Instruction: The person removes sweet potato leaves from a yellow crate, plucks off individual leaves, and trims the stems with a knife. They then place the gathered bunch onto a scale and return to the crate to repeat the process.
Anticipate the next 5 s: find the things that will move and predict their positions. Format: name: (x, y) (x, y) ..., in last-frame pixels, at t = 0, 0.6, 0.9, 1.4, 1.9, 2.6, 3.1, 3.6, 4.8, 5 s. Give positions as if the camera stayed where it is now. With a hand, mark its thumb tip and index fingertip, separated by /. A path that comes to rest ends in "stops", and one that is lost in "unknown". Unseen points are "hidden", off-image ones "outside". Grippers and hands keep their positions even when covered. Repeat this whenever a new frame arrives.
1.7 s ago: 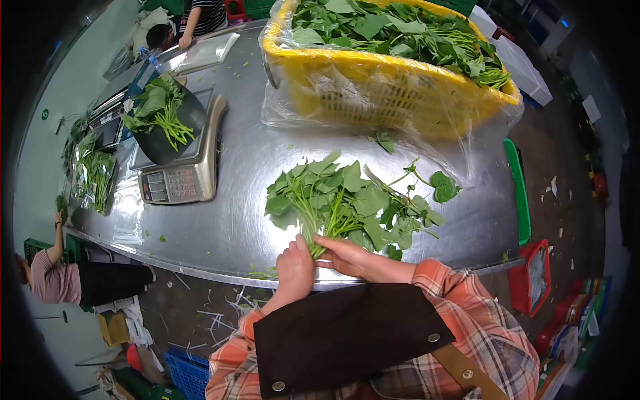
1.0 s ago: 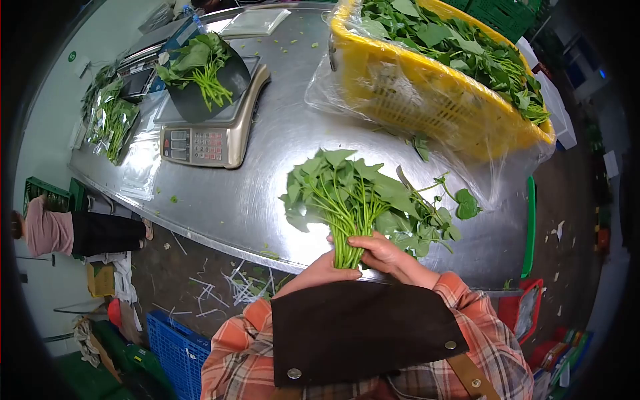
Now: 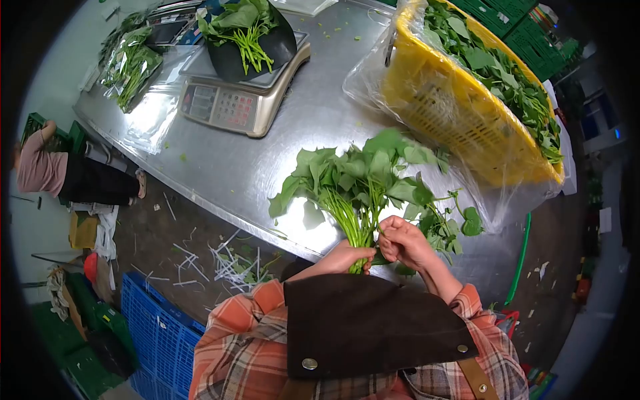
bunch of sweet potato leaves: (348, 195) (337, 188) (337, 191) (339, 191) (329, 191) (318, 192) (316, 191) (317, 191) (234, 24) (236, 28)
left hand: (375, 247)/(376, 249) (374, 251)/(373, 250) (370, 246)/(374, 247) (364, 253)/(369, 247) (366, 257)/(368, 247) (358, 254)/(358, 249) (356, 252)/(359, 243) (372, 275)/(372, 258) (276, 226)/(274, 212) (272, 221)/(270, 208)
right hand: (387, 230)/(383, 228) (334, 223)/(332, 214) (341, 245)/(343, 239) (424, 242)/(425, 243) (357, 218)/(352, 218) (355, 210)/(362, 196) (423, 219)/(433, 206) (345, 215)/(356, 199) (217, 30)/(226, 22) (218, 34)/(228, 31)

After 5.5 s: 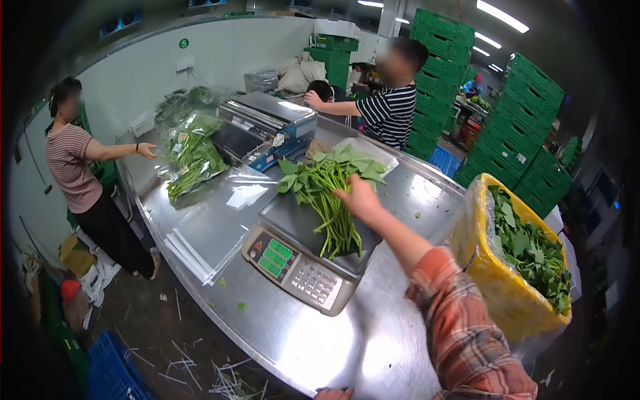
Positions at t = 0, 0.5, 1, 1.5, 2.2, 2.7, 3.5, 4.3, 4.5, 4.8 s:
bunch of sweet potato leaves: hidden hidden hidden (543, 280) (586, 247) (489, 398) outside outside outside (427, 399)
small dark knife: (458, 356) (458, 356) (458, 356) (458, 356) (458, 356) (462, 364) (469, 376) (480, 363) (468, 362) (460, 361)
left hand: (351, 394)/(352, 385) (352, 395)/(351, 386) (423, 382)/(419, 373) (446, 389)/(442, 384) (476, 381)/(478, 373) outside/(496, 377) (420, 394)/(425, 391) outside/(440, 396) (436, 398)/(435, 388) (434, 399)/(436, 385)
right hand: (337, 194)/(349, 185) (528, 242)/(529, 239) (575, 299)/(576, 296) (558, 310)/(555, 292) (587, 281)/(589, 275) (495, 397)/(494, 387) (469, 387)/(472, 380) (481, 370)/(484, 366) (476, 377)/(479, 370) (464, 378)/(471, 364)

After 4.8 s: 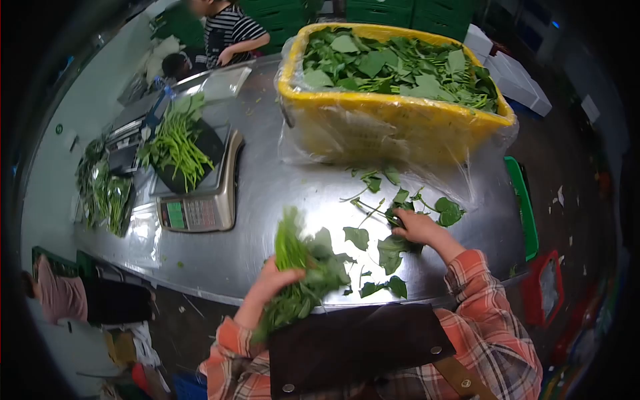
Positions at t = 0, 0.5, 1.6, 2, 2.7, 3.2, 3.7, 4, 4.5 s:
bunch of sweet potato leaves: (298, 275) (315, 280) (309, 293) (315, 293) (295, 291) (302, 291) (307, 291) stops
small dark knife: (382, 213) (368, 220) stops
left hand: (302, 273)/(307, 255) (320, 301)/(320, 279) (299, 310)/(313, 282) (307, 302)/(319, 263) (274, 301)/(298, 276) (280, 304)/(311, 275) (290, 302)/(320, 279) (287, 303)/(314, 277) (295, 301)/(312, 275)
right hand: (395, 231)/(397, 211) (334, 281)/(335, 265) (348, 256)/(340, 237) (338, 237)/(337, 233) (330, 292)/(325, 276) (364, 250)/(367, 250) (360, 266)/(363, 266) (414, 211)/(414, 198) (352, 241)/(350, 242)

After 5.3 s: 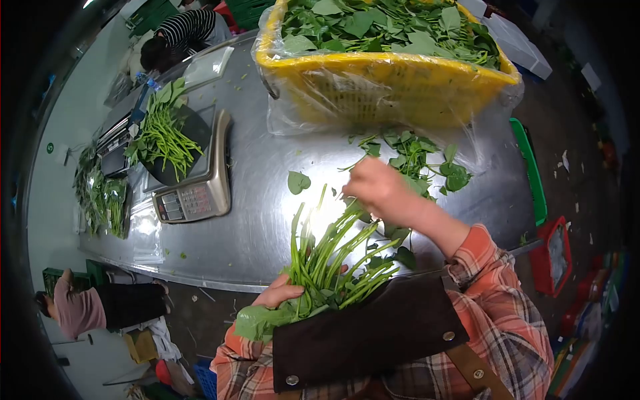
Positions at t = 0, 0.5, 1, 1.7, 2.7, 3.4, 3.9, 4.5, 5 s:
bunch of sweet potato leaves: (320, 275) (322, 275) (324, 281) (305, 282) (313, 284) (317, 279) (317, 280) (312, 282) (322, 284)
left hand: (304, 286)/(327, 254) (302, 288)/(307, 261) (295, 304)/(315, 273) (290, 292)/(314, 266) (299, 299)/(314, 247) (300, 298)/(322, 242) (297, 292)/(317, 236) (291, 299)/(314, 241) (296, 304)/(319, 244)
right hand: (358, 192)/(349, 189) (336, 262)/(310, 240) (362, 252)/(353, 243) (330, 259)/(334, 246) (330, 229)/(338, 231) (326, 217)/(323, 217) (340, 245)/(331, 233) (375, 166)/(375, 160) (355, 205)/(355, 194)

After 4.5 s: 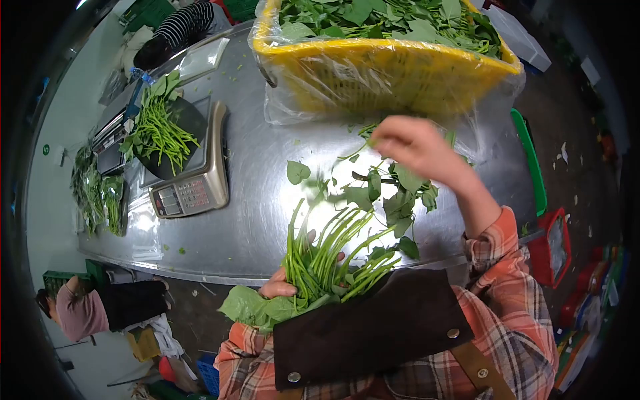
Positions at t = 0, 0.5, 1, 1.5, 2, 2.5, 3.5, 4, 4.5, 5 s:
bunch of sweet potato leaves: (315, 275) (326, 277) (308, 275) (304, 270) (299, 265) (298, 227) (309, 208) (314, 216) (310, 209) (284, 175)
left hand: (294, 293)/(316, 232) (300, 298)/(321, 235) (280, 294)/(301, 253) (282, 287)/(306, 248) (281, 279)/(305, 247) (283, 251)/(292, 230) (320, 250)/(331, 235) (325, 253)/(334, 252) (317, 255)/(326, 250) (295, 228)/(282, 216)
right hand: (379, 153)/(379, 148) (358, 194)/(357, 183) (400, 194)/(395, 180) (357, 203)/(354, 210) (341, 249)/(331, 224) (271, 198)/(266, 180) (325, 232)/(329, 231) (347, 279)/(336, 276) (331, 248)/(337, 249) (366, 247)/(368, 236)

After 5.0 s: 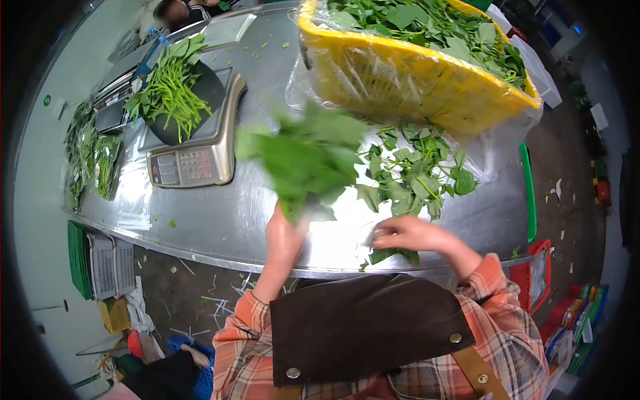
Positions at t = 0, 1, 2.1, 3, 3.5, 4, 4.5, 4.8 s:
bunch of sweet potato leaves: (305, 160) (329, 212) (311, 210) (313, 209) (311, 211) (309, 210) (268, 228) (225, 240)
small bunch of sweet potato leaves: hidden hidden hidden hidden hidden hidden (322, 194) (259, 118)
left hand: (309, 216)/(295, 202) (341, 257)/(346, 249) (330, 254)/(342, 248) (328, 264)/(336, 254) (333, 245)/(344, 251) (335, 257)/(344, 257) (313, 251)/(318, 246) (270, 250)/(279, 255)
right hand: (378, 245)/(378, 234) (359, 228)/(345, 238) (345, 277)/(355, 273) (343, 266)/(343, 266) (361, 285)/(354, 280) (344, 235)/(338, 239) (337, 229)/(338, 223) (293, 144)/(295, 138)

